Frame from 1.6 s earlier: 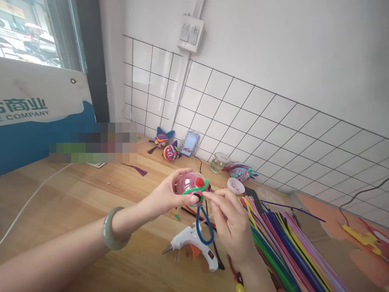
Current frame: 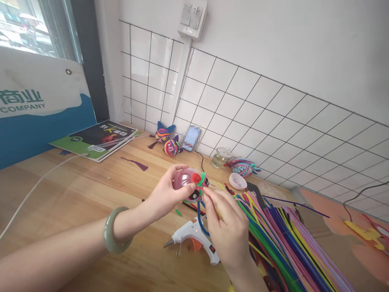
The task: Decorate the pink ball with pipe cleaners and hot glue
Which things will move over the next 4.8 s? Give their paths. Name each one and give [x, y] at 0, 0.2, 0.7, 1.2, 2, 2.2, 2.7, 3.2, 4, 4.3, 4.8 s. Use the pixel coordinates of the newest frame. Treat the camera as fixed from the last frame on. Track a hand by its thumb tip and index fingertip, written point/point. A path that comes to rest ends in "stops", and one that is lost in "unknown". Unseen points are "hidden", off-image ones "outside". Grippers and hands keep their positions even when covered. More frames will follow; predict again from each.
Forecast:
pink decorated ball with blue loop: [190, 185] [191, 186] [190, 187] [192, 184] [194, 187] [196, 191] [196, 195] [195, 193] [193, 189] [194, 189] [191, 192]
pink pipe cleaner: [202, 189] [203, 190] [204, 191] [206, 190] [210, 197] [221, 190] [224, 206] [223, 207] [246, 214] [243, 232] [231, 197]
left hand: [197, 183]/[189, 169] [198, 184]/[190, 170] [199, 184]/[190, 171] [196, 179]/[190, 170] [191, 178]/[195, 173] [193, 181]/[197, 175] [199, 193]/[198, 178] [197, 191]/[198, 177] [191, 185]/[195, 171] [188, 188]/[196, 171] [181, 181]/[198, 174]
right hand: [208, 197]/[201, 190] [209, 197]/[201, 192] [209, 197]/[203, 192] [214, 198]/[208, 196] [218, 204]/[213, 207] [224, 198]/[221, 198] [207, 195]/[212, 197] [205, 196]/[209, 195] [267, 186]/[240, 189] [240, 196]/[230, 205] [237, 203]/[233, 204]

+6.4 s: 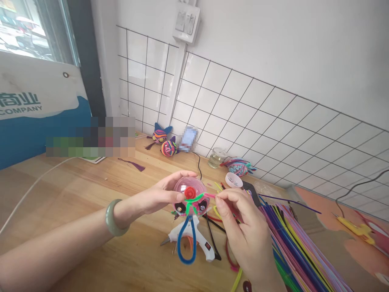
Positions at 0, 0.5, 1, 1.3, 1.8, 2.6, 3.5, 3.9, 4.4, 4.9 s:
pink decorated ball with blue loop: [190, 196] [190, 195] [190, 195] [190, 194] [190, 195] [188, 188] stops
pink pipe cleaner: [213, 196] [203, 203] [196, 205] [196, 204] [195, 203] [198, 197] [197, 194] [194, 192] [193, 192] [197, 191]
left hand: [185, 197]/[196, 177] [186, 199]/[196, 176] [186, 202]/[195, 176] [187, 201]/[195, 175] [187, 200]/[196, 176] [194, 190]/[189, 173] [194, 188]/[187, 172] [192, 187]/[186, 173] [192, 186]/[186, 173] [194, 187]/[189, 175]
right hand: [221, 201]/[216, 207] [211, 207]/[208, 212] [203, 208]/[199, 215] [204, 207]/[199, 212] [204, 207]/[198, 212] [205, 203]/[200, 203] [202, 201]/[195, 200] [199, 203]/[191, 197] [197, 205]/[190, 195] [205, 207]/[195, 196]

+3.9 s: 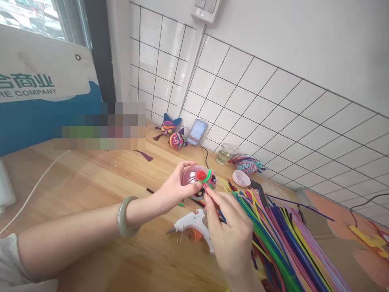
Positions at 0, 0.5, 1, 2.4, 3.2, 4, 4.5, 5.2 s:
pink decorated ball with blue loop: [198, 181] [198, 181] [199, 184] [199, 184] [199, 182] [201, 184] [202, 185] [195, 173]
pink pipe cleaner: [205, 187] [201, 186] [206, 185] [211, 189] [215, 198] [226, 200] hidden [231, 188]
left hand: [203, 182]/[197, 167] [203, 181]/[197, 167] [205, 182]/[199, 169] [205, 185]/[199, 169] [203, 184]/[201, 166] [206, 182]/[203, 168] [204, 184]/[204, 170] [198, 171]/[195, 158]
right hand: [210, 199]/[203, 192] [208, 200]/[201, 190] [216, 203]/[206, 191] [214, 207]/[204, 194] [212, 211]/[202, 193] [217, 209]/[205, 194] [223, 206]/[214, 190] [233, 189]/[225, 184]

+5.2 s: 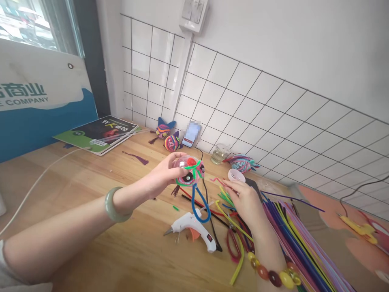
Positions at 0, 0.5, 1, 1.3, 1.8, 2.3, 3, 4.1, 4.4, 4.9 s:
pink decorated ball with blue loop: [189, 172] [180, 153] [175, 144] [178, 151] [183, 157] stops
pink pipe cleaner: [220, 182] [206, 187] stops
white hot glue gun: [192, 224] [190, 222] [224, 181] [256, 173] [226, 181] [224, 182] stops
left hand: [191, 169]/[188, 158] [181, 149]/[181, 142] [177, 149]/[177, 132] [184, 159]/[179, 137] [189, 168]/[184, 143] [190, 170]/[185, 144] stops
right hand: [227, 187]/[219, 183] [198, 236]/[208, 236] [222, 188]/[221, 196] [253, 179]/[242, 184] [226, 196]/[221, 202] [223, 199]/[219, 198] [224, 199]/[222, 207] [223, 198]/[228, 218] [224, 198]/[223, 209] [223, 197]/[220, 201]

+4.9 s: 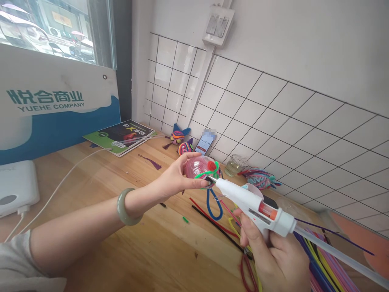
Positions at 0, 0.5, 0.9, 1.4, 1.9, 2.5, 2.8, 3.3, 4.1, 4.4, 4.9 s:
right hand: [244, 219]/[239, 222] [244, 219]/[238, 221] [244, 218]/[239, 226] [243, 217]/[242, 231] [245, 219]/[249, 244] [244, 219]/[248, 243] [244, 219]/[248, 242] [244, 220]/[247, 240] [244, 219]/[247, 240] [244, 219]/[248, 241] [243, 219]/[245, 236]

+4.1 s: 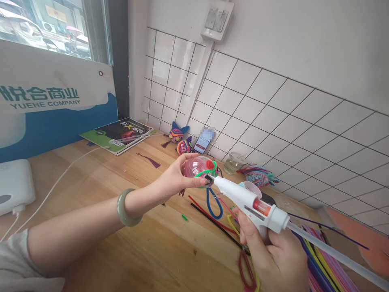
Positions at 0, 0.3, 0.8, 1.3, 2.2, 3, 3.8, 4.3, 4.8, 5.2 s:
right hand: [242, 217]/[245, 237] [242, 217]/[245, 238] [241, 217]/[243, 233] [242, 217]/[245, 234] [243, 217]/[246, 239] [242, 216]/[247, 238] [244, 216]/[244, 232] [245, 214]/[246, 232] [245, 214]/[241, 218] [246, 214]/[242, 221]

